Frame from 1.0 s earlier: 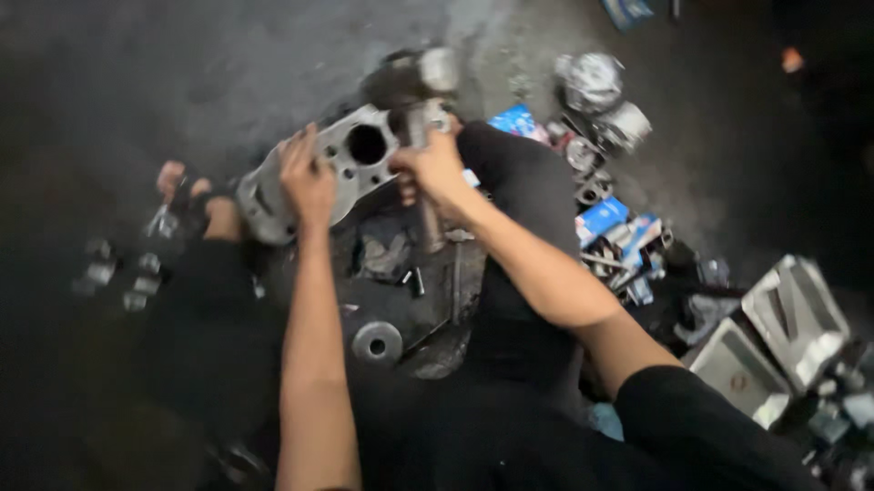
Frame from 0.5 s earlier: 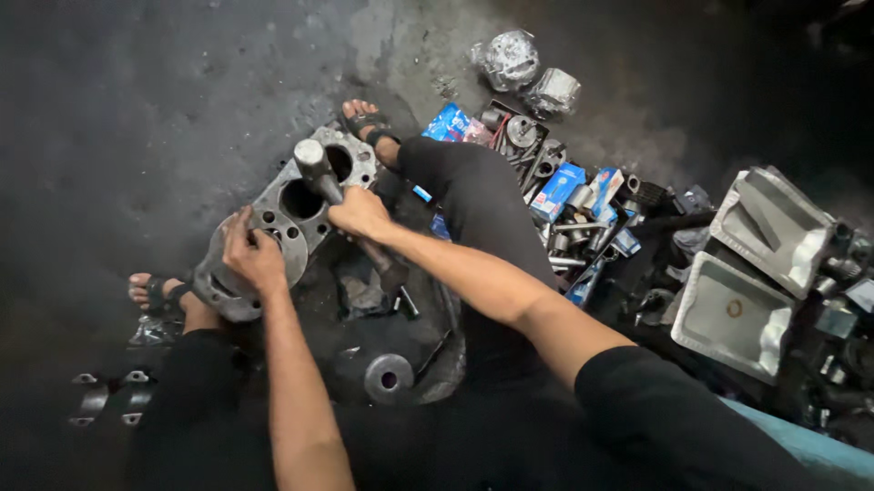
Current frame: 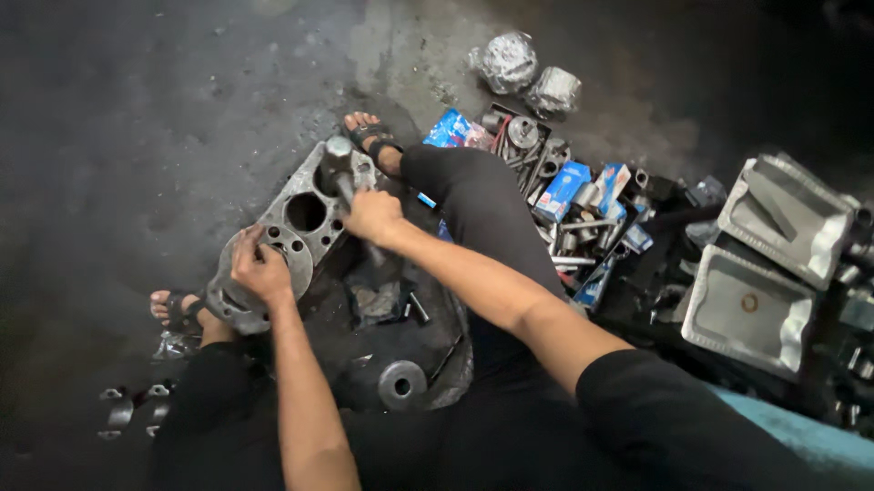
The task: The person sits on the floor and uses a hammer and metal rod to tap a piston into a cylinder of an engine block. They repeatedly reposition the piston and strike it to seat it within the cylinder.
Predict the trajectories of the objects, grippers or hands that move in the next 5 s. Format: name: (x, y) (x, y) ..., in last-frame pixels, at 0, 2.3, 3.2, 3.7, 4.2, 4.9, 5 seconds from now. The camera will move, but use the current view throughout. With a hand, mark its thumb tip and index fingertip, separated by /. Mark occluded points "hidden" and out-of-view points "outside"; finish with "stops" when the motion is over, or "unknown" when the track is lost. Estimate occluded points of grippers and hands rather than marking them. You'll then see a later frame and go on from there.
steel sledge hammer: (352, 198) (336, 212) stops
short steel pin: hidden hidden hidden hidden hidden (517, 150) (501, 126)
right hand: (340, 215)/(360, 201) (539, 177)/(544, 167) (526, 205)/(545, 176) (525, 213)/(544, 175) (524, 217)/(528, 181) (518, 168)/(499, 136) (509, 161)/(485, 106)

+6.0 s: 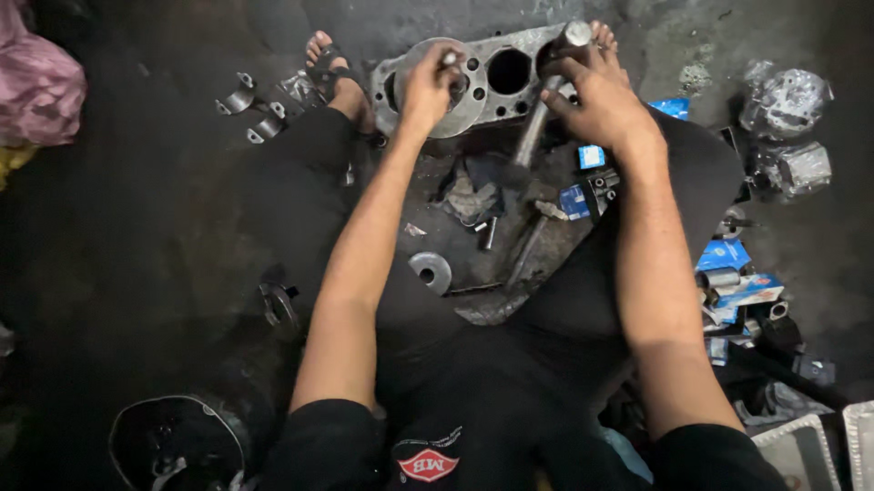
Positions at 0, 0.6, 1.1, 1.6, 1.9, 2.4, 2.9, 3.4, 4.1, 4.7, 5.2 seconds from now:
steel sledge hammer: (549, 90) (549, 90) (549, 90) (549, 90) (549, 90) (549, 90) (549, 90) (549, 90) (552, 87) (551, 83) (479, 97)
short steel pin: (448, 63) (451, 75) (455, 72) (455, 77) stops
left hand: (456, 59)/(460, 37) (445, 88)/(460, 62) (455, 82)/(462, 61) (459, 82)/(462, 66) (445, 83)/(466, 64) (446, 89)/(466, 68) (445, 93)/(468, 74) (452, 86)/(465, 65) (466, 92)/(457, 60) (467, 102)/(438, 54) (463, 102)/(434, 55)
right hand: (547, 100)/(554, 70) (540, 128)/(541, 96) (534, 135)/(538, 103) (538, 133)/(542, 101) (539, 133)/(542, 100) (538, 134)/(540, 103) (535, 137)/(537, 108) (533, 140)/(535, 109) (525, 91)/(569, 81) (525, 104)/(563, 66) (479, 136)/(491, 86)

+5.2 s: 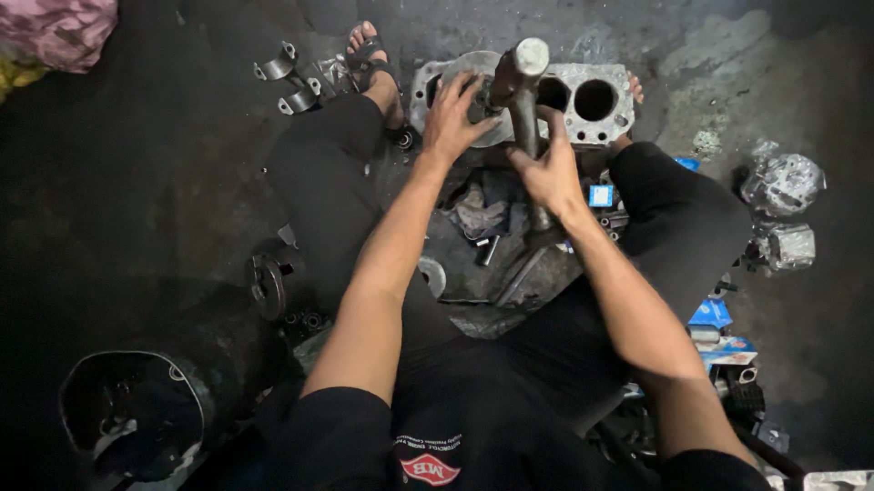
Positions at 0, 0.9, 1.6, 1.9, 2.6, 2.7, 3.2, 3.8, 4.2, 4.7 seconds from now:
steel sledge hammer: (526, 116) (536, 121) (535, 110) (532, 109) (556, 121) (551, 122) (551, 108) (551, 119) (552, 129) (552, 129)
left hand: (502, 119)/(484, 68) (508, 119)/(488, 69) (506, 115)/(487, 64) (501, 116)/(483, 59) (487, 152)/(460, 64) (488, 152)/(463, 64) (467, 150)/(436, 69) (453, 159)/(446, 65) (476, 151)/(484, 66) (491, 136)/(492, 81)
right hand: (515, 153)/(536, 109) (519, 150)/(545, 96) (518, 145)/(541, 106) (514, 140)/(533, 109) (528, 132)/(559, 121) (523, 139)/(560, 121) (513, 129)/(522, 102) (512, 135)/(514, 128) (525, 142)/(539, 129) (545, 132)/(563, 121)

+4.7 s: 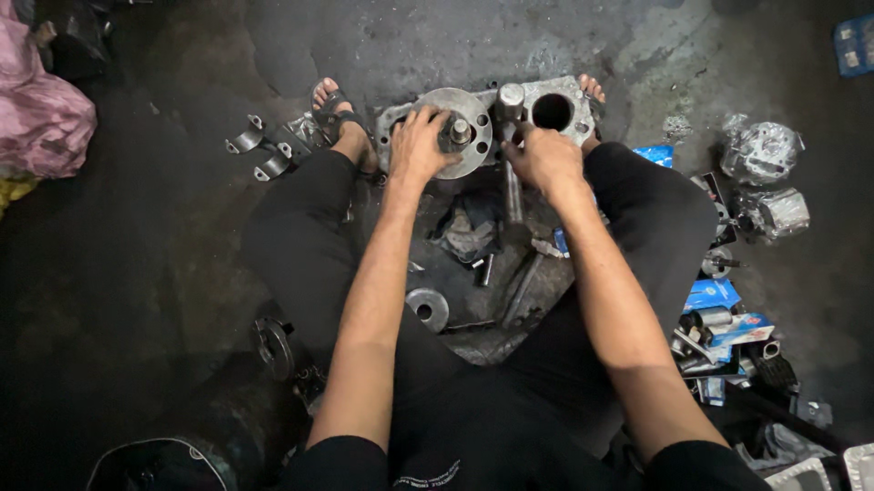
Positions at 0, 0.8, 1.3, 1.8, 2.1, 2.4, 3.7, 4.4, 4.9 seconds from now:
steel sledge hammer: (511, 150) (512, 141) (516, 137) (506, 140) (495, 153) (487, 147) hidden (671, 106) (651, 157)
left hand: (458, 162)/(448, 110) (461, 163)/(450, 110) (467, 157)/(452, 104) (465, 158)/(456, 103) (464, 156)/(457, 99) (471, 121)/(465, 92) (484, 126)/(481, 103) (474, 122)/(464, 97) (476, 125)/(470, 99)
right hand: (507, 149)/(522, 136) (489, 141)/(532, 134) (496, 134)/(522, 131) (488, 150)/(504, 121) (475, 157)/(491, 135) (469, 159)/(490, 129) (780, 120)/(782, 67) (621, 96)/(618, 104) (597, 152)/(598, 138)

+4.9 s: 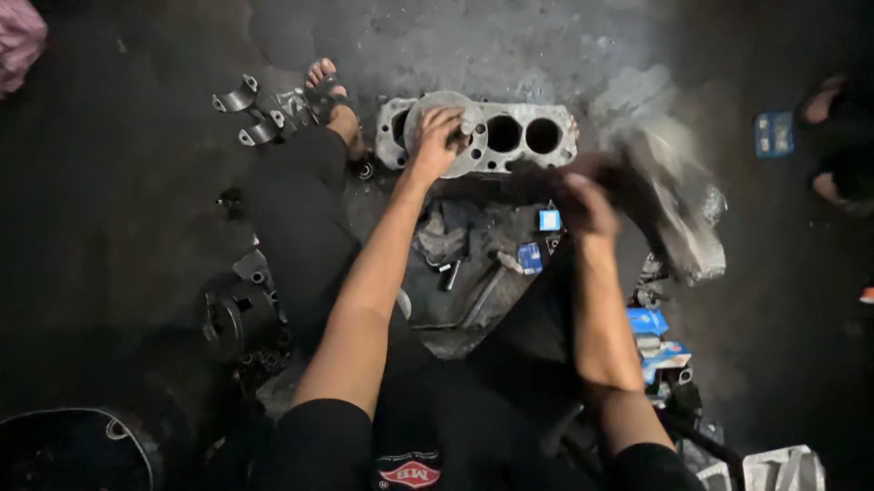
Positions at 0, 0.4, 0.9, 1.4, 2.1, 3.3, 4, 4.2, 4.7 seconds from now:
steel sledge hammer: (631, 188) (654, 177) (684, 163) (561, 137) (533, 165) stops
short steel pin: (466, 130) (466, 130) (466, 130) (466, 130) (393, 49) (514, 97) (507, 112) stops
crankshaft half with gear: hidden hidden hidden (455, 137) (452, 99) (517, 133) (499, 144) (503, 142) (505, 138)
left hand: (472, 135)/(471, 110) (466, 140)/(471, 118) (480, 133)/(475, 102) (473, 139)/(470, 112) (440, 43)/(459, 51) (517, 112)/(519, 105) (487, 143)/(498, 121) (500, 156)/(510, 132) (499, 136)/(505, 121)

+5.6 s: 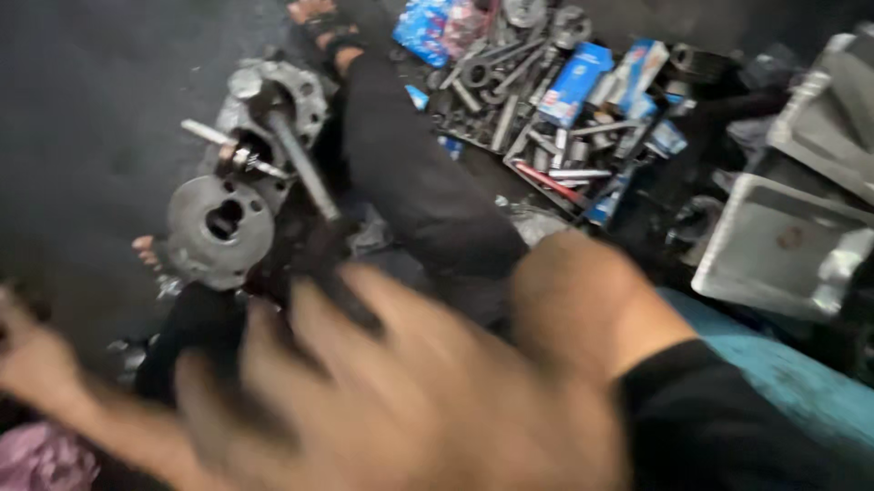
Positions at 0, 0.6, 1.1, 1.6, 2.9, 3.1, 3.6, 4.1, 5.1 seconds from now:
round steel plate with holes: (221, 224) (221, 224) (221, 224) (221, 224) (200, 228) stops
red chisel: hidden hidden hidden hidden outside (239, 91) (209, 138) (233, 121) (143, 130)
left hand: (8, 294)/outside (93, 247)/(75, 232) (121, 204)/(108, 207) (134, 178)/(125, 183) (264, 165)/(217, 142) (301, 170)/(243, 114) (226, 158)/(206, 143) (247, 149)/(223, 132) (153, 118)/(156, 109)
right hand: (281, 440)/(215, 352) (528, 68)/(534, 7) (515, 148)/(519, 145) (457, 169)/(464, 153) outside (237, 67)/(211, 43) (289, 146)/(289, 118) (328, 168)/(317, 148) (283, 170)/(269, 139)

